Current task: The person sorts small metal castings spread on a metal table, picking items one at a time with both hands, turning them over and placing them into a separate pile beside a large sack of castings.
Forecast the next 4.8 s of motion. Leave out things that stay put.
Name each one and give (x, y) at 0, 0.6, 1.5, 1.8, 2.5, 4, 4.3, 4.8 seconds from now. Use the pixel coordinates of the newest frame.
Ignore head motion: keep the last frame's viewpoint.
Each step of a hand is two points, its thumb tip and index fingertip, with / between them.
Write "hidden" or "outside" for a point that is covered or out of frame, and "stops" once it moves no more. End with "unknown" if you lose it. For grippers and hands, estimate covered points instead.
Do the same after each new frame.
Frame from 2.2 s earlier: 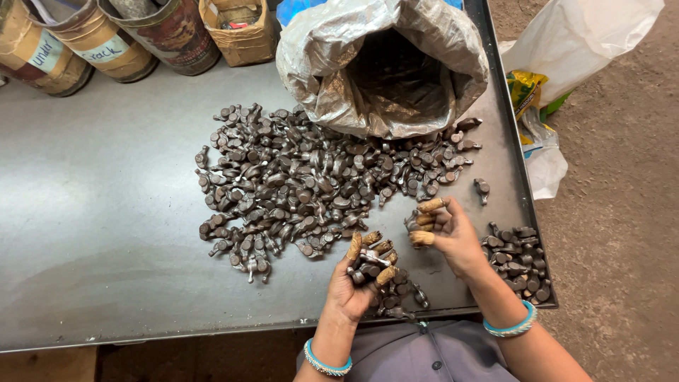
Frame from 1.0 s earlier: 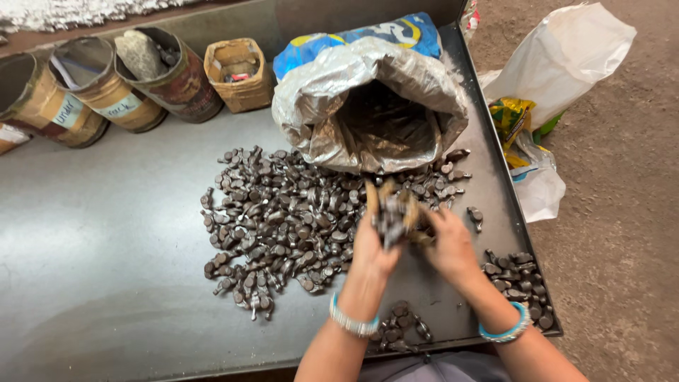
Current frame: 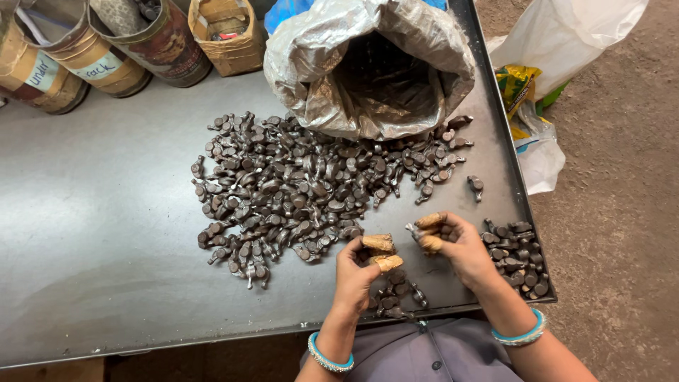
small dark metal casting: hidden hidden hidden hidden (429, 221) (412, 258) (354, 278) hidden
left hand: (387, 262)/(384, 241) (390, 243)/(397, 237) (365, 249)/(367, 246) (317, 265)/(291, 252) (405, 243)/(391, 224) (402, 263)/(395, 267) (338, 282)/(335, 278) (356, 291)/(357, 281)
right hand: (423, 238)/(421, 222) (438, 231)/(424, 228) (387, 243)/(381, 223) (355, 239)/(341, 221) (442, 223)/(444, 205) (420, 258)/(414, 247) (415, 246)/(388, 232) (431, 241)/(429, 227)

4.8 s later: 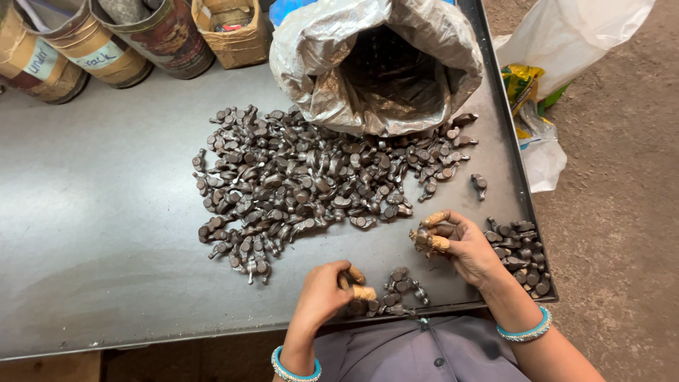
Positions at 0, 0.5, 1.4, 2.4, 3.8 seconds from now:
handful of dark metal castings: hidden (371, 271) (370, 252) (362, 264) (362, 258)
left hand: (356, 288)/(357, 277) (367, 233)/(385, 249) (377, 250)/(383, 228) (366, 243)/(371, 233) (375, 232)/(375, 216)
right hand: (432, 239)/(430, 225) (401, 236)/(398, 212) (441, 243)/(443, 229) (424, 237)/(430, 222) (432, 223)/(416, 219)

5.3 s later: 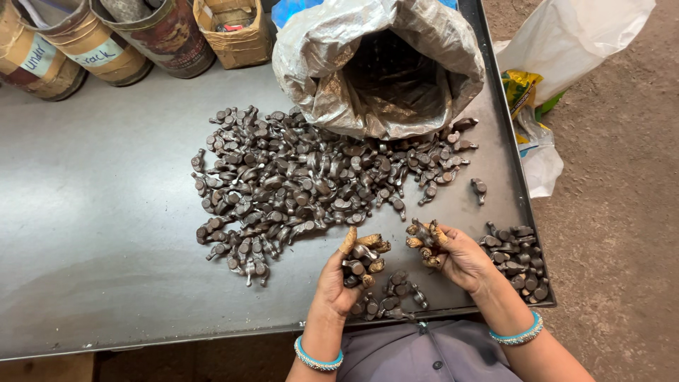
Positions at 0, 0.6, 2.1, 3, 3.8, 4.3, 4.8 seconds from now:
handful of dark metal castings: (358, 265) (375, 240) hidden hidden hidden hidden hidden
left hand: (348, 234)/(370, 240) (363, 207)/(386, 210) (392, 248)/(388, 241) (400, 259)/(389, 251) (343, 243)/(324, 230) (390, 248)/(388, 233) (365, 250)/(360, 232)
right hand: (431, 229)/(417, 228) (421, 213)/(414, 197) (422, 239)/(413, 227) (415, 242)/(406, 233) (351, 221)/(339, 199) (424, 221)/(418, 208) (411, 226)/(405, 214)

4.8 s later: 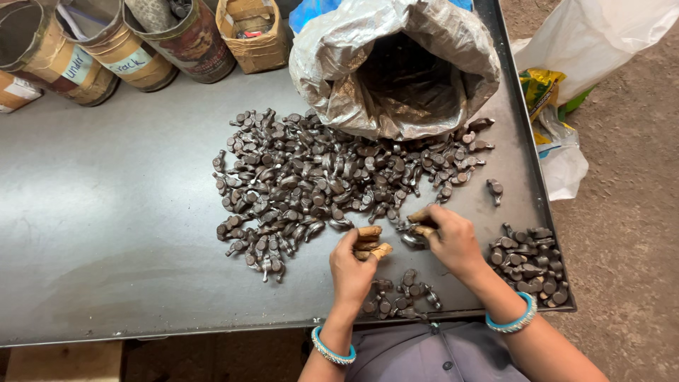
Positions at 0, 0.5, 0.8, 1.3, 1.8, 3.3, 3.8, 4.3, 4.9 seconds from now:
small dark metal casting: (408, 226) (420, 242) (417, 244) (418, 243) hidden hidden hidden hidden hidden
small dark metal casting: hidden hidden hidden hidden hidden (429, 215) (445, 233) (434, 239) (426, 242)
left hand: (379, 250)/(374, 232) (403, 246)/(403, 234) (405, 249)/(407, 242) (401, 244)/(414, 244) (373, 234)/(376, 230) (382, 240)/(374, 227) (403, 245)/(397, 225) (402, 244)/(404, 234) (403, 254)/(398, 243)
right hand: (425, 227)/(419, 215) (439, 239)/(437, 226) (439, 235)/(429, 231) (437, 233)/(434, 235) (410, 249)/(404, 231) (435, 222)/(433, 204) (459, 235)/(447, 217) (444, 238)/(431, 222) (439, 245)/(430, 224)

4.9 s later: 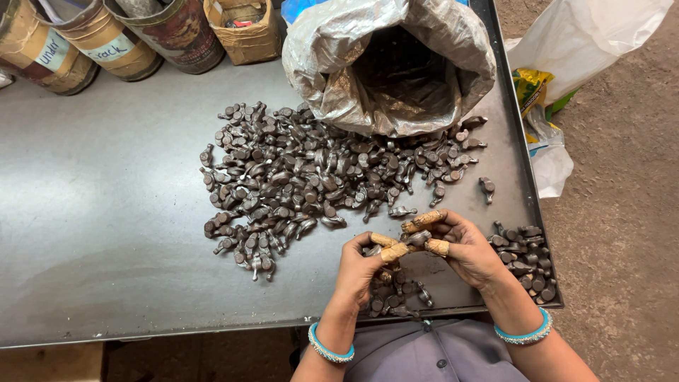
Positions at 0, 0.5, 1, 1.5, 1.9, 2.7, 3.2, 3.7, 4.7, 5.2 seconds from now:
small dark metal casting: (417, 240) (402, 249) (381, 270) hidden hidden hidden hidden hidden hidden hidden
small dark metal casting: (401, 212) (401, 212) (398, 210) (414, 235) (415, 244) hidden hidden hidden hidden hidden
handful of dark metal castings: hidden hidden hidden (377, 252) (380, 265) (349, 245) (353, 240) (353, 243) (374, 244) (373, 240)
left hand: (394, 251)/(389, 241) (386, 256)/(382, 250) (369, 278)/(366, 264) (405, 257)/(396, 248) (399, 247)/(399, 246) (355, 229)/(352, 215) (372, 240)/(369, 215) (363, 234)/(360, 221) (369, 226)/(377, 220) (360, 208)/(382, 215)
right hand: (430, 243)/(422, 221) (421, 248)/(411, 223) (404, 219)/(398, 195) (423, 237)/(422, 220) (424, 233)/(419, 232) (390, 194)/(369, 168) (434, 217)/(417, 206) (394, 237)/(391, 207) (450, 213)/(437, 209) (427, 220)/(408, 193)

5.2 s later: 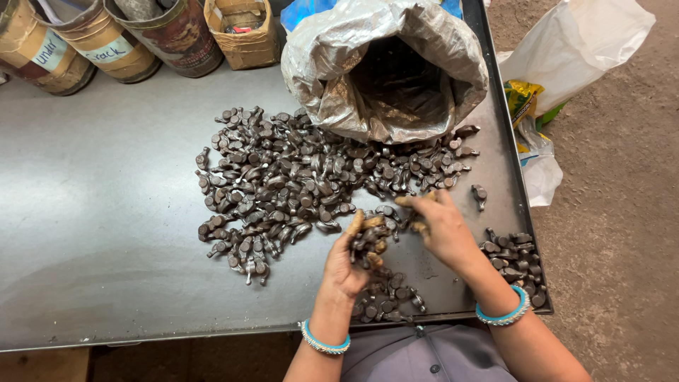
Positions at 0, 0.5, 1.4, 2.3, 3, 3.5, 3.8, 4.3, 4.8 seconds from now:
handful of dark metal castings: (367, 245) (346, 255) (381, 268) hidden hidden hidden hidden hidden hidden
small dark metal casting: hidden (424, 233) (408, 245) hidden hidden hidden hidden hidden hidden
small dark metal casting: hidden hidden hidden (411, 231) (417, 228) (383, 251) (346, 257) hidden hidden
small dark metal casting: hidden hidden hidden hidden hidden hidden (395, 234) (408, 241) (430, 234)
left hand: (355, 213)/(376, 221) (335, 230)/(352, 235) (375, 246)/(383, 241) (404, 178)/(396, 142) (373, 235)/(366, 216) (365, 225)/(382, 231) (349, 225)/(356, 226) (382, 240)/(384, 226) (378, 237)/(387, 236)
right hand: (421, 226)/(402, 199) (430, 243)/(438, 226) (428, 249)/(415, 237) (415, 234)/(410, 218) (424, 236)/(424, 222) (409, 241)/(402, 229) (407, 244)/(393, 222) (413, 248)/(414, 229) (438, 232)/(424, 230)

